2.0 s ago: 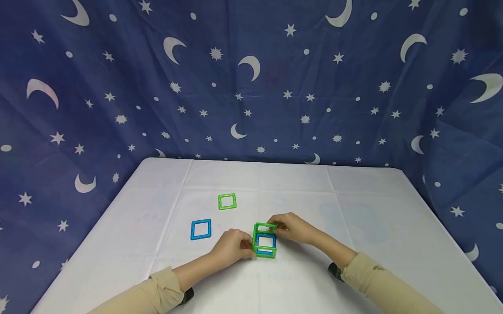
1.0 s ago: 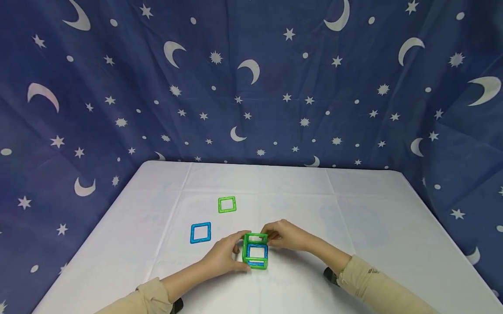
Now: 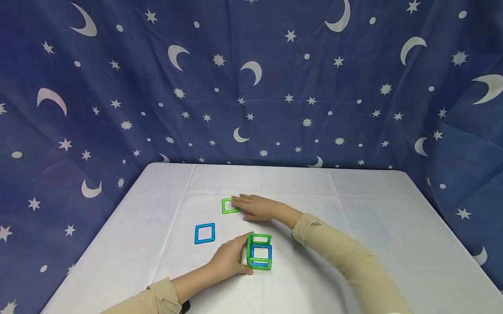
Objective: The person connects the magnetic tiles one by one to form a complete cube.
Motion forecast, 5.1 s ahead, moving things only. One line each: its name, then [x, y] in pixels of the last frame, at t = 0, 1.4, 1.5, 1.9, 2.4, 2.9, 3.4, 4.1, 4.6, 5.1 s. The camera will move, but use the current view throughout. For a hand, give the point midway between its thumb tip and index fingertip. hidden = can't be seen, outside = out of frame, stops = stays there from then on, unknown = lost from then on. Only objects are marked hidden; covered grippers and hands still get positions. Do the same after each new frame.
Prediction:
green square magnetic tile: [230, 205] [251, 205] [254, 205] [254, 204] [255, 204] [256, 205] [260, 206] [272, 205] [280, 207] [287, 213]
right hand: [236, 210] [255, 208] [257, 209] [254, 208] [251, 208] [251, 207] [256, 207] [267, 205] [277, 205] [284, 211]

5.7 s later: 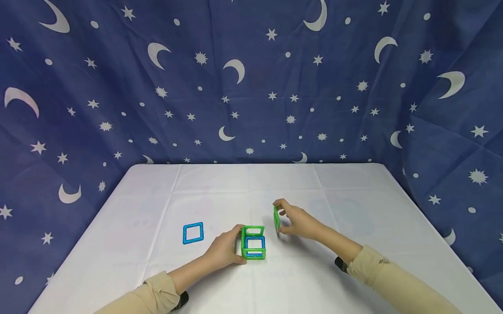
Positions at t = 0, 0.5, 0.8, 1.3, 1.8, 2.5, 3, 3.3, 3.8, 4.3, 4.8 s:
green square magnetic tile: [277, 220] [271, 229] [270, 234] [267, 239] stops
left hand: [246, 246] [246, 245] [247, 245] [247, 245] [248, 244] [248, 241] [243, 235] [249, 237] [250, 237] [247, 235] [249, 240]
right hand: [275, 218] [269, 227] [267, 231] [265, 237] [264, 240] [264, 242] [266, 235] [261, 236] [260, 236] [266, 235] [260, 236]

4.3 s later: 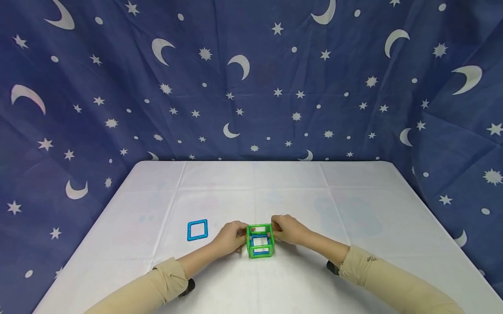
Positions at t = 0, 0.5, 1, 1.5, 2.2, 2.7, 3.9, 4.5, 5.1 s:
left hand: [251, 234] [253, 239] [254, 238] [254, 237] [255, 236] [248, 236] [252, 252] [250, 228] [259, 228]

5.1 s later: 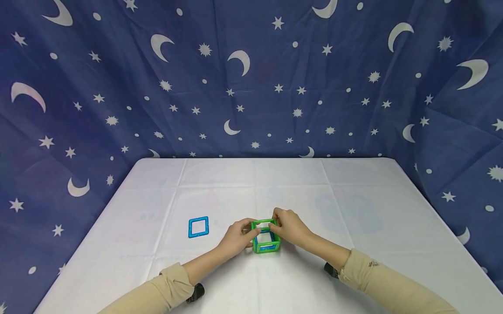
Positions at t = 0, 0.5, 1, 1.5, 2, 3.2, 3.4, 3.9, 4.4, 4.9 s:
left hand: [260, 226] [261, 225] [261, 233] [261, 234] [261, 235] [255, 234] [248, 232] [219, 227] [202, 228] [202, 232]
right hand: [270, 226] [269, 224] [275, 229] [272, 230] [270, 232] [270, 232] [269, 231] [273, 229] [272, 235] [273, 236]

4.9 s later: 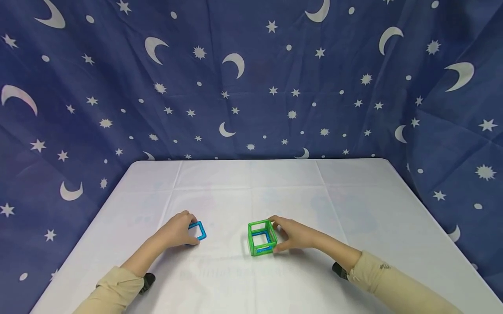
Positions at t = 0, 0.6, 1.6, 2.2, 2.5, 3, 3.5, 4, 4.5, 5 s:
green and blue magnetic tile cube: [263, 238] [264, 234] [265, 224] stops
green square magnetic tile: [273, 235] [276, 233] [276, 222] stops
blue square magnetic tile: [196, 231] [204, 224] [251, 212] [265, 219] stops
left hand: [197, 234] [206, 225] [255, 214] [268, 220] [265, 214] [253, 220] [253, 218] [253, 217] [249, 217] [254, 222]
right hand: [268, 237] [270, 234] [271, 223] [271, 223] [273, 223] [273, 218] [272, 218] [271, 216] [270, 217] [269, 220]

